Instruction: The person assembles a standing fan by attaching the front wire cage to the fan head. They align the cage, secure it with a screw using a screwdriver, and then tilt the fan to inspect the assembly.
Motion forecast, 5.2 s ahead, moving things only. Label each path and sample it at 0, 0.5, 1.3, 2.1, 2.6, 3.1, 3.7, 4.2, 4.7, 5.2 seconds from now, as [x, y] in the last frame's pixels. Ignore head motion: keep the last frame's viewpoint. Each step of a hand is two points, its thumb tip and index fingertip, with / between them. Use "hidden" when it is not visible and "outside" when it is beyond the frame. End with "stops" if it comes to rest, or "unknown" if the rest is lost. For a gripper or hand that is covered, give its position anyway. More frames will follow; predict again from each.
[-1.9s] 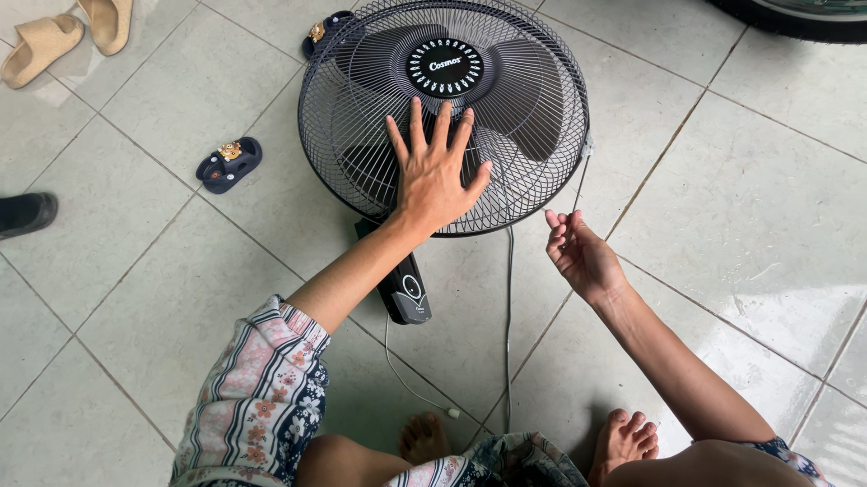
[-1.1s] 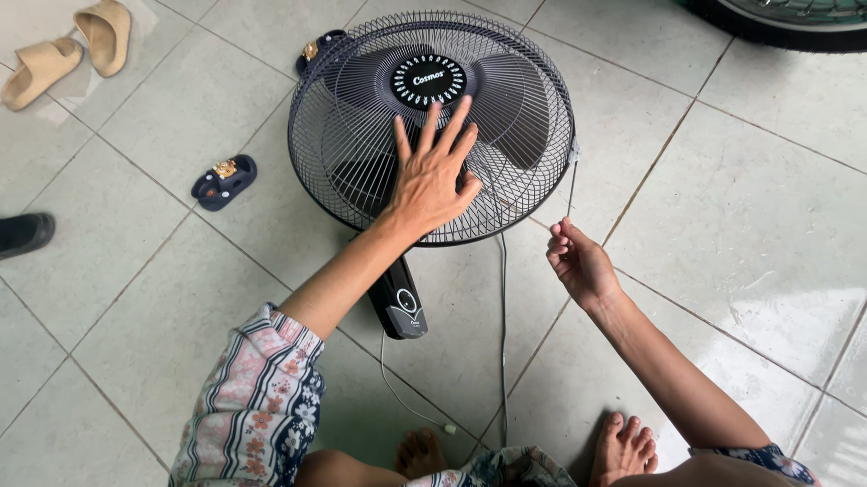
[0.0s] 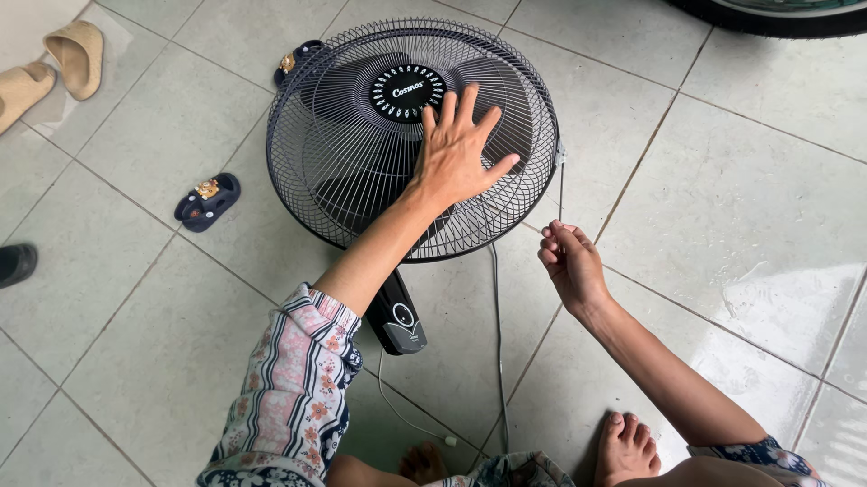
black electric fan with wire cage: [410, 152] [411, 156] [418, 157] [416, 162] [415, 162] [411, 162] [401, 176] [380, 162] [377, 160] [372, 153]
long screwdriver with dark red handle: [559, 219] [567, 216] [572, 216] [573, 223] [582, 225] [578, 220] [565, 231] [545, 195] [543, 182] [537, 180]
left hand: [514, 160]/[492, 109] [523, 171]/[497, 111] [532, 180]/[511, 121] [538, 177]/[517, 123] [537, 183]/[529, 124] [532, 187]/[526, 128] [529, 194]/[523, 138] [491, 132]/[475, 89] [478, 122]/[463, 91] [506, 103]/[483, 82]
right hand: [558, 224]/[555, 230] [577, 208]/[563, 218] [575, 218]/[565, 233] [570, 229]/[573, 232] [589, 227]/[575, 238] [578, 217]/[582, 231] [565, 231]/[570, 245] [544, 198]/[550, 212] [542, 184]/[548, 196] [536, 182]/[542, 196]

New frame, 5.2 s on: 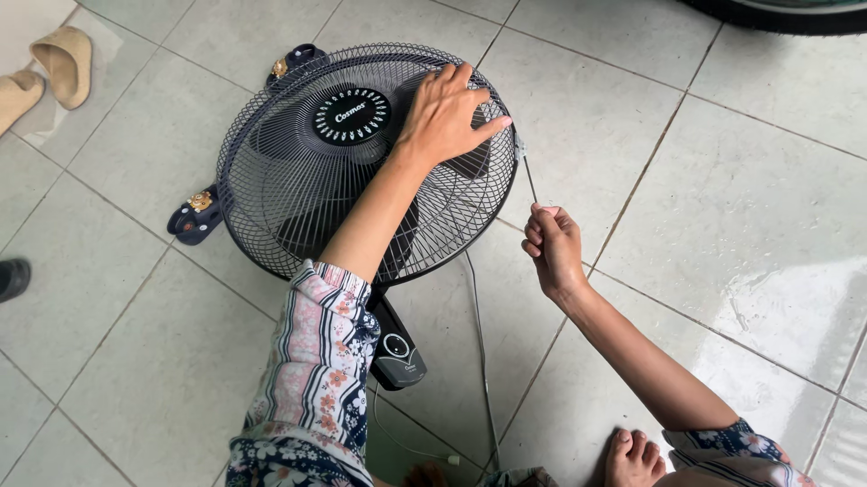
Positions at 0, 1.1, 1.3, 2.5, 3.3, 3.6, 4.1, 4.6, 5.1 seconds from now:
black electric fan with wire cage: [366, 176] [366, 174] [374, 171] [441, 261] [428, 269] [421, 271] [414, 271] stops
long screwdriver with dark red handle: [536, 204] [471, 266] [449, 257] [517, 302] [595, 225] [574, 220] [542, 210] [527, 205] [589, 218]
left hand: [504, 124]/[480, 101] [480, 103]/[453, 83] [489, 99]/[461, 77] [550, 175]/[499, 134] [540, 171]/[503, 117] [522, 144]/[514, 135] [517, 191]/[520, 174] [510, 198]/[503, 177] [502, 195]/[496, 175]
right hand: [535, 206]/[543, 220] [439, 288]/[459, 278] [421, 263]/[445, 237] [502, 327]/[521, 288] [560, 226]/[569, 236] [531, 232]/[553, 237] [496, 231]/[522, 230] [482, 242]/[525, 229] [591, 238]/[590, 235]

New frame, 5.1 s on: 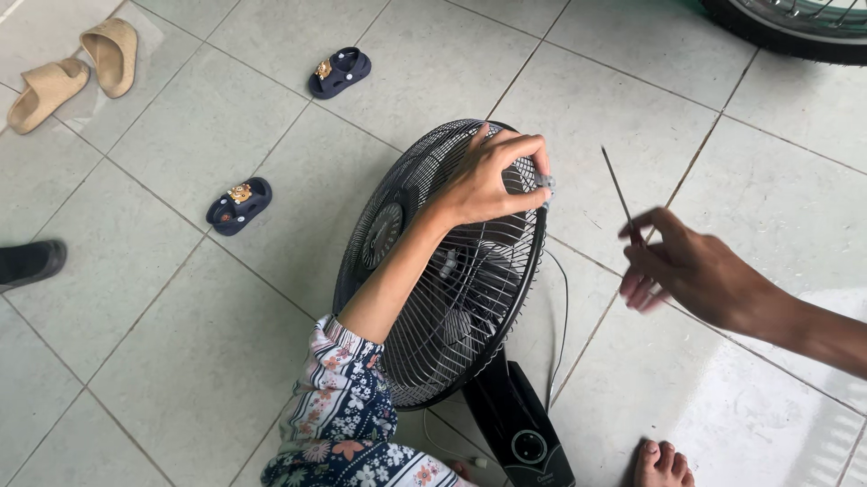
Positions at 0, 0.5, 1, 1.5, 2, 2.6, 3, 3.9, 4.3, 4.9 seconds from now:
black electric fan with wire cage: [447, 277] [450, 281] [450, 283] [448, 284] [451, 290] [448, 290] [449, 291] [447, 293] [455, 297] [464, 307]
long screwdriver with dark red handle: [631, 226] [626, 260] [612, 254] [595, 242] [583, 231] [598, 219] [584, 230] [578, 235] [580, 214] [575, 213]
left hand: [543, 200]/[538, 180] [547, 189]/[536, 170] [546, 186]/[535, 167] [538, 178]/[525, 163] [524, 175]/[519, 155] [514, 170]/[506, 152] [512, 172]/[507, 153] [512, 177]/[505, 157] [514, 173]/[502, 151] [506, 176]/[488, 154]
right hand: [634, 246]/[630, 243] [640, 282]/[645, 269] [622, 278]/[638, 261] [620, 263]/[621, 242] [588, 253]/[606, 251] [595, 236]/[609, 227] [588, 245]/[614, 248] [572, 247]/[584, 250] [592, 232]/[600, 226] [583, 204]/[577, 228]

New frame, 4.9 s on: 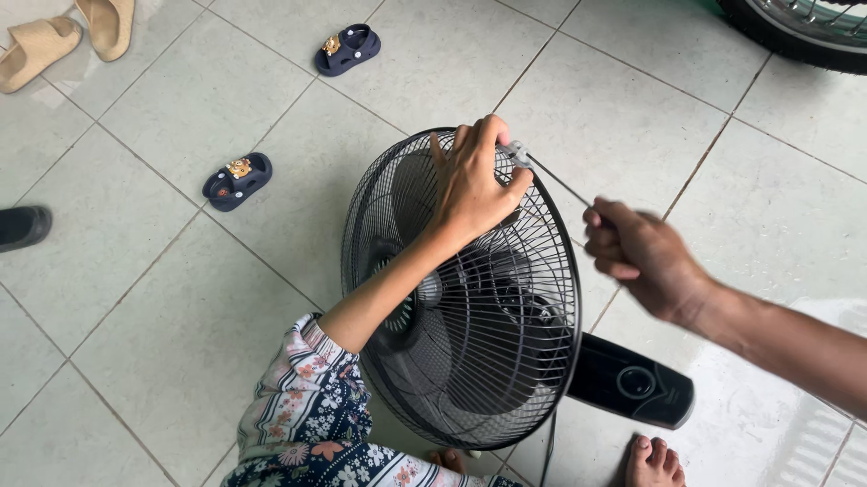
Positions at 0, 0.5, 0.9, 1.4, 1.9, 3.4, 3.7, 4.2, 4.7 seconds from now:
black electric fan with wire cage: [471, 298] [479, 302] [484, 305] [486, 305] stops
long screwdriver with dark red handle: [592, 208] [601, 179] [580, 201] [591, 187] [588, 182] [590, 197] [591, 193] [592, 194] [582, 203]
left hand: [522, 167]/[506, 144] [521, 173]/[503, 149] [519, 176]/[502, 151] [517, 173]/[496, 149] [516, 174]/[497, 151] stops
right hand: [601, 200]/[593, 224] [634, 194]/[615, 177] [596, 213]/[596, 202] [598, 181]/[588, 197] [627, 203]/[596, 174] [605, 216]/[608, 189] [596, 198]/[606, 213] [596, 208]/[592, 208] [624, 210]/[602, 192]

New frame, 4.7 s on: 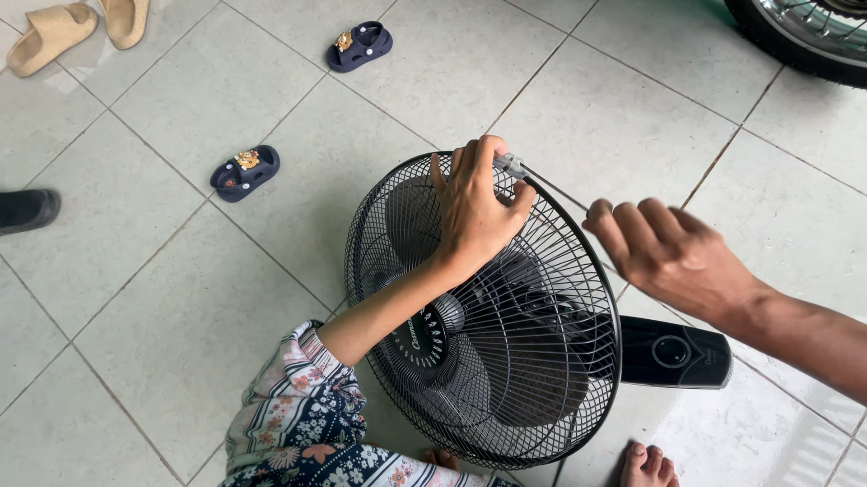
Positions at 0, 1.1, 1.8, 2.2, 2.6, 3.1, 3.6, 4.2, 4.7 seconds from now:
long screwdriver with dark red handle: [589, 212] [595, 210] [601, 215] [597, 219] [592, 205] [600, 184] [584, 196] [575, 228] [589, 195]
right hand: [631, 222]/[610, 202] [619, 223]/[614, 204] [614, 207]/[620, 241] [592, 236]/[603, 235] [615, 215]/[618, 196] [611, 179]/[620, 213] [584, 211]/[599, 193] [616, 224]/[612, 219] [593, 181]/[599, 228]

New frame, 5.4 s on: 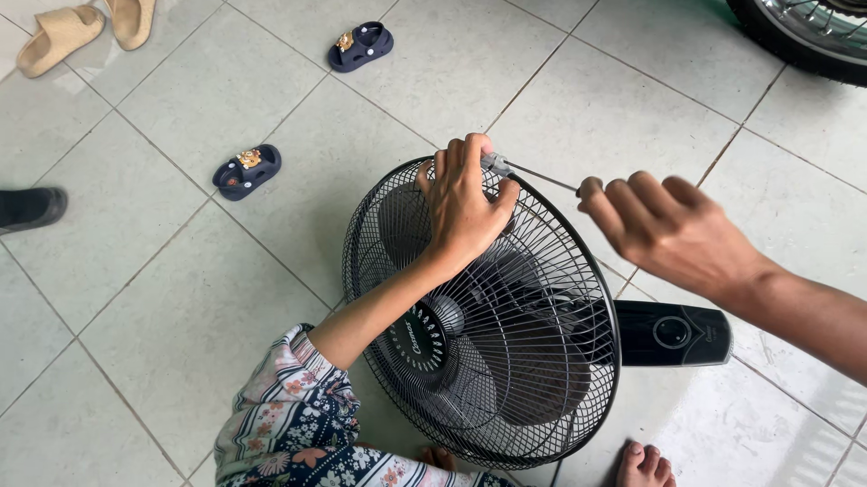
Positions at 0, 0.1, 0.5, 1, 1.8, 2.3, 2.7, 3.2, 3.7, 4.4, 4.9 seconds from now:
long screwdriver with dark red handle: [580, 191] [575, 191] [585, 181] [591, 195] [578, 198] [592, 189] [589, 182] [591, 193] [591, 197] [574, 208] [581, 181]
right hand: [618, 199]/[601, 179] [614, 201]/[603, 182] [594, 187]/[614, 199] [590, 210]/[604, 207] [582, 212]/[603, 215] [589, 172]/[599, 221] [632, 191]/[609, 175] [596, 211]/[614, 204] [589, 180]/[598, 227] [593, 217]/[609, 205] [584, 179]/[608, 213]

